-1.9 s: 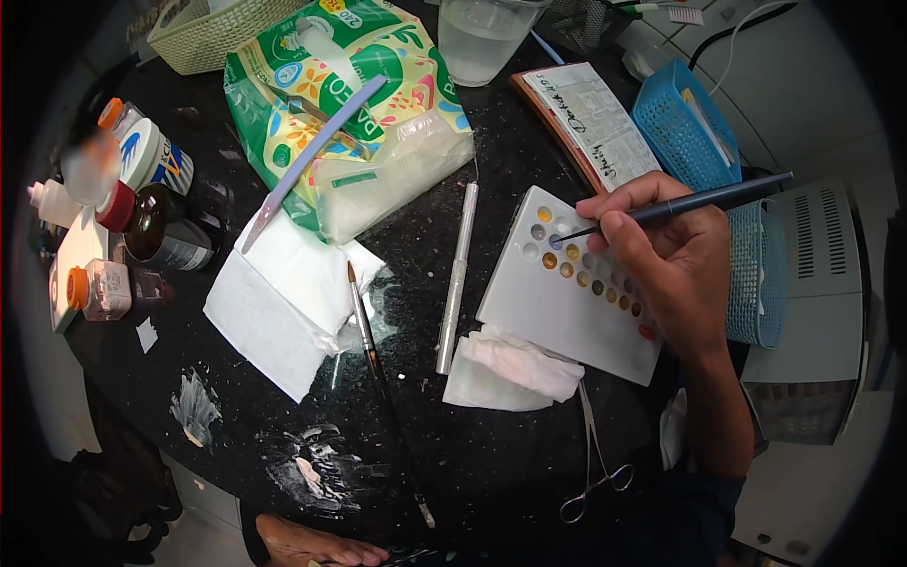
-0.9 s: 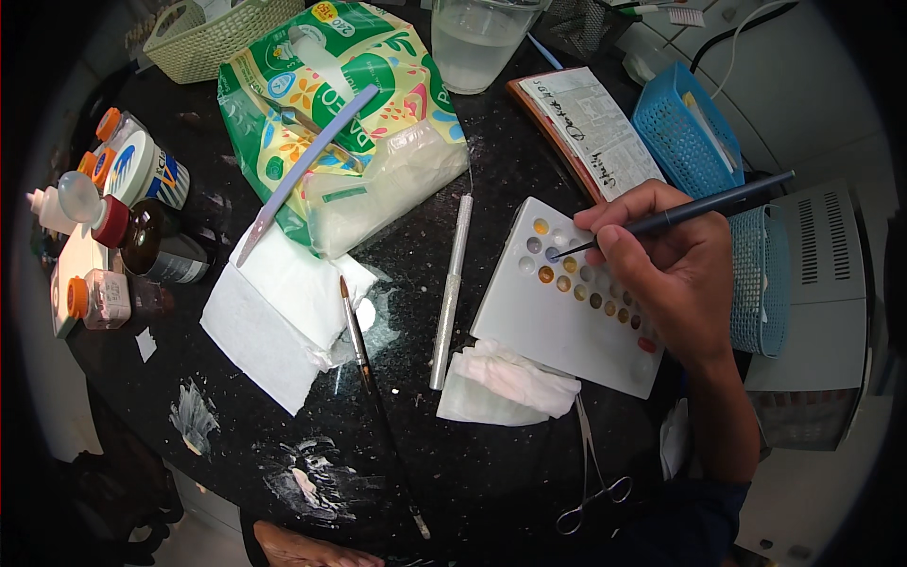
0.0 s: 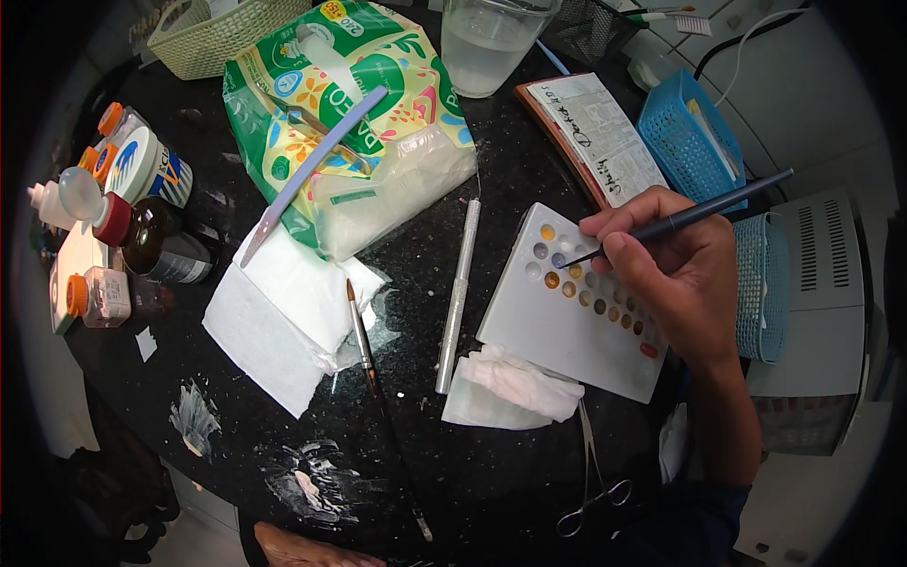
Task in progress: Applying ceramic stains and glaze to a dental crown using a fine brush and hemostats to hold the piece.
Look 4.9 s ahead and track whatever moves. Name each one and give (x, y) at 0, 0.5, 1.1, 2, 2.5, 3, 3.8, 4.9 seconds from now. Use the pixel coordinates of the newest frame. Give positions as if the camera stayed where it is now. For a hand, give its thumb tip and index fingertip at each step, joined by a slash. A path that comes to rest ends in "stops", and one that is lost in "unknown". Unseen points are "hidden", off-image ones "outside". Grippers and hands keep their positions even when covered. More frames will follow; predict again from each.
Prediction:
fine brush with dark blue-gray handle: (676, 221) (688, 218) outside outside stops
steel hemostat clamping a dental crown: hidden (404, 566) (384, 563) outside hidden hidden outside hidden
left hand: outside outside/(355, 563) (358, 549)/(377, 539) (331, 550)/(369, 547) unknown
right hand: (614, 235)/(608, 235) (638, 226)/(634, 225) outside outside outside stops

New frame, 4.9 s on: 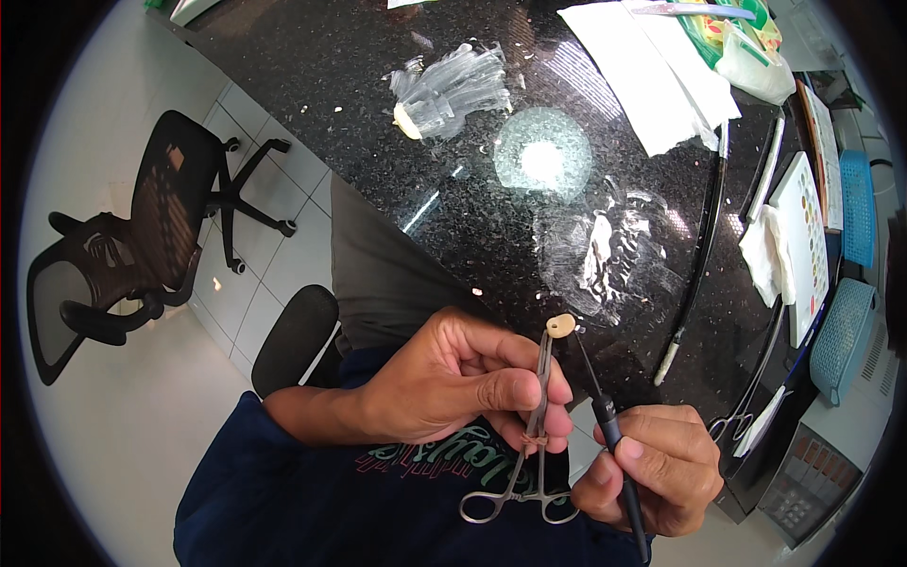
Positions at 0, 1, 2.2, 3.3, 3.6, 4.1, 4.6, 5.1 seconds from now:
fine brush with dark blue-gray handle: (614, 437) (868, 249) (862, 214) (622, 463) (619, 446) stops
steel hemostat clamping a dental crown: hidden (507, 417) (511, 426) (529, 427) stops
right hand: (601, 451)/(627, 440) (853, 230)/(846, 224) (839, 201)/(833, 200) (590, 447)/(637, 466) (584, 434)/(628, 445) (595, 443)/(630, 447) stops

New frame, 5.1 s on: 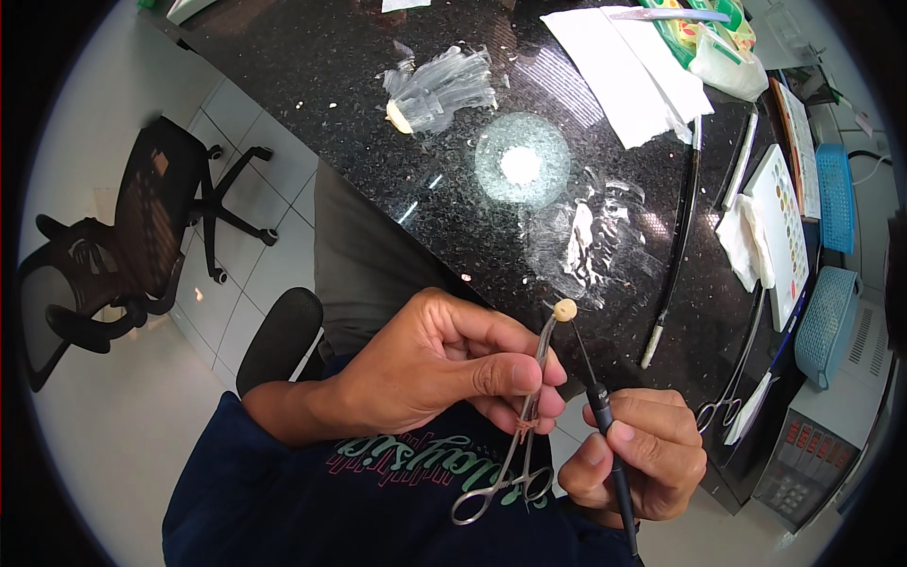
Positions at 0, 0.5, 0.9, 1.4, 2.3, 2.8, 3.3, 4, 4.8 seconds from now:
fine brush with dark blue-gray handle: (607, 428) (604, 431) (603, 430) (680, 447) (638, 448) (636, 449) (636, 450) (697, 450) (624, 428)
steel hemostat clamping a dental crown: (527, 415) (528, 417) (530, 416) (511, 373) (523, 351) (523, 352) (523, 350) (516, 356) (533, 419)
left hand: (534, 364)/(555, 372) (535, 364)/(548, 376) (531, 371)/(557, 373) (531, 377)/(545, 346) (504, 353)/(540, 328) (506, 354)/(542, 327) (506, 355)/(543, 326) (512, 365)/(535, 332) (532, 361)/(557, 372)
right hand: (582, 430)/(625, 428) (577, 432)/(620, 430) (579, 432)/(619, 431) (669, 480)/(691, 432) (620, 465)/(657, 444) (615, 471)/(654, 446) (614, 472)/(656, 443) (674, 487)/(707, 440) (599, 440)/(644, 421)

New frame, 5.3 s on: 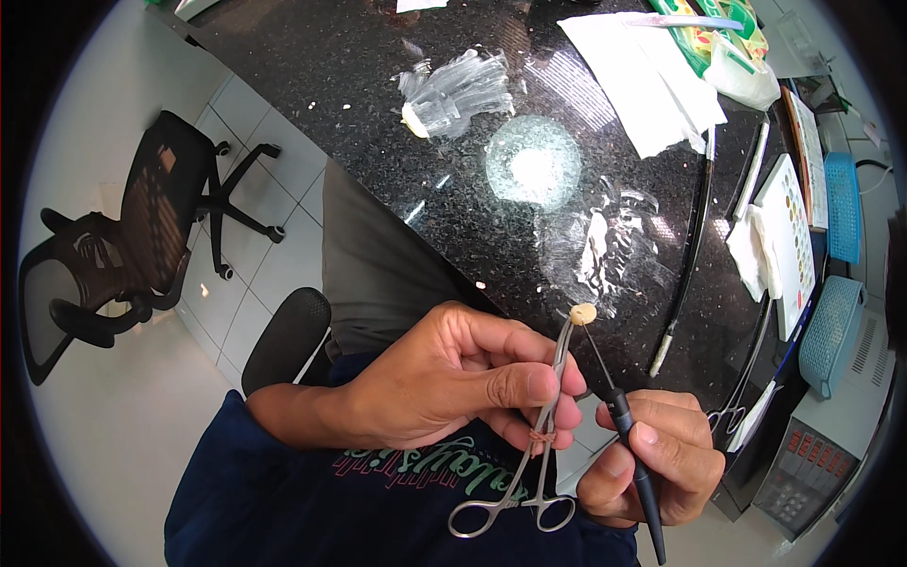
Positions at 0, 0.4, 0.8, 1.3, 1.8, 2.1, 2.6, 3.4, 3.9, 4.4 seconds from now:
fine brush with dark blue-gray handle: (629, 437) (628, 436) (626, 437) (687, 451) (639, 461) (638, 462) (660, 465) (844, 236) (845, 221) (842, 220)
steel hemostat clamping a dental crown: (544, 427) (545, 428) (546, 430) (532, 374) (539, 367) (542, 365) (541, 368) (453, 386) (459, 394) (462, 396)
left hand: (547, 370)/(569, 380) (549, 373)/(571, 379) (549, 375)/(571, 382) (531, 379)/(557, 351) (525, 364)/(557, 342) (528, 364)/(561, 341) (526, 366)/(560, 344) (476, 380)/(473, 364) (478, 381)/(477, 367) (482, 387)/(484, 368)
right hand: (607, 444)/(649, 429) (607, 446)/(647, 430) (602, 448)/(644, 432) (666, 488)/(700, 444) (625, 474)/(663, 464) (625, 475)/(661, 463) (659, 495)/(692, 461) (823, 222)/(821, 212) (821, 211)/(816, 206) (816, 208)/(812, 203)

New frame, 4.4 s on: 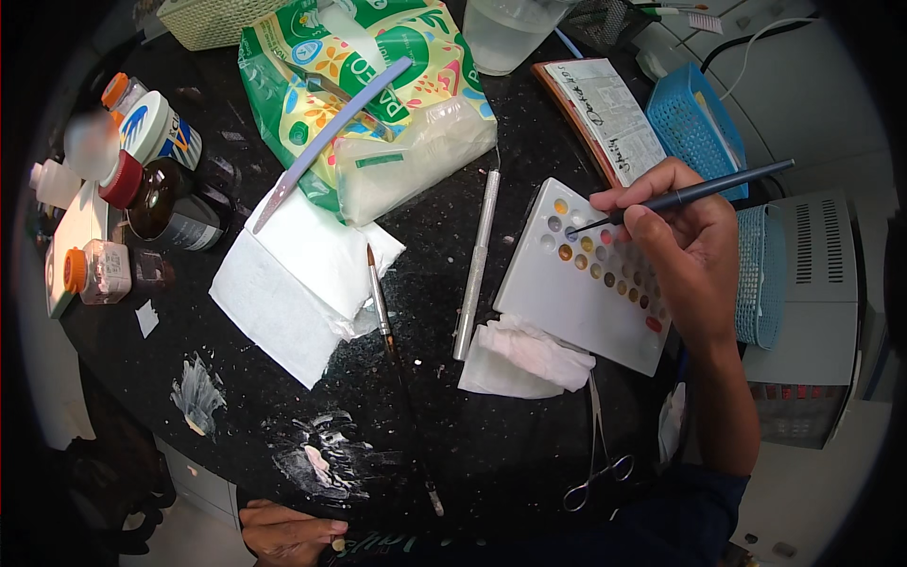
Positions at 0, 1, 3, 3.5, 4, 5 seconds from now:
fine brush with dark blue-gray handle: (683, 196) (747, 459) outside stops
steel hemostat clamping a dental crown: (332, 544) (349, 527) hidden hidden hidden hidden
left hand: (345, 533)/(339, 522) (358, 522)/(355, 510) unknown
right hand: (632, 208)/(624, 203) (739, 483)/(747, 424) outside outside stops

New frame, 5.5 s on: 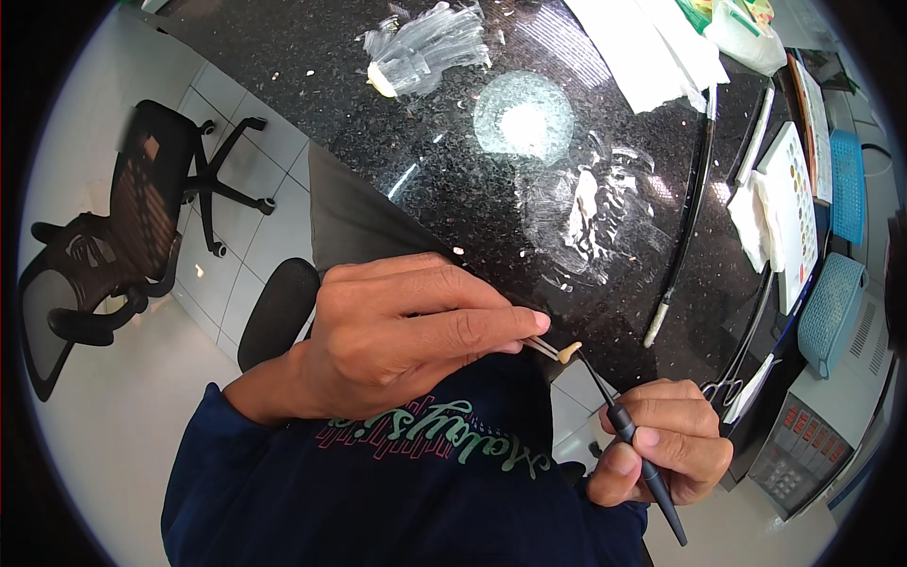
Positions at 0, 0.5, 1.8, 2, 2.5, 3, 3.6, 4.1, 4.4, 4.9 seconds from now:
fine brush with dark blue-gray handle: (633, 441) (681, 440) (621, 423) (625, 423) (646, 435) (661, 425) (608, 393) stops
steel hemostat clamping a dental crown: hidden (514, 331) (507, 329) (510, 328) (498, 333) (504, 375) (508, 375) (512, 376) (510, 377) hidden
right hand: (602, 430)/(647, 434) (626, 441)/(676, 436) (599, 422)/(636, 417) (606, 421)/(641, 415) (618, 435)/(664, 422) (636, 451)/(681, 401) (584, 389)/(627, 375) (577, 388)/(619, 374) (577, 389)/(619, 370) (583, 393)/(626, 378)

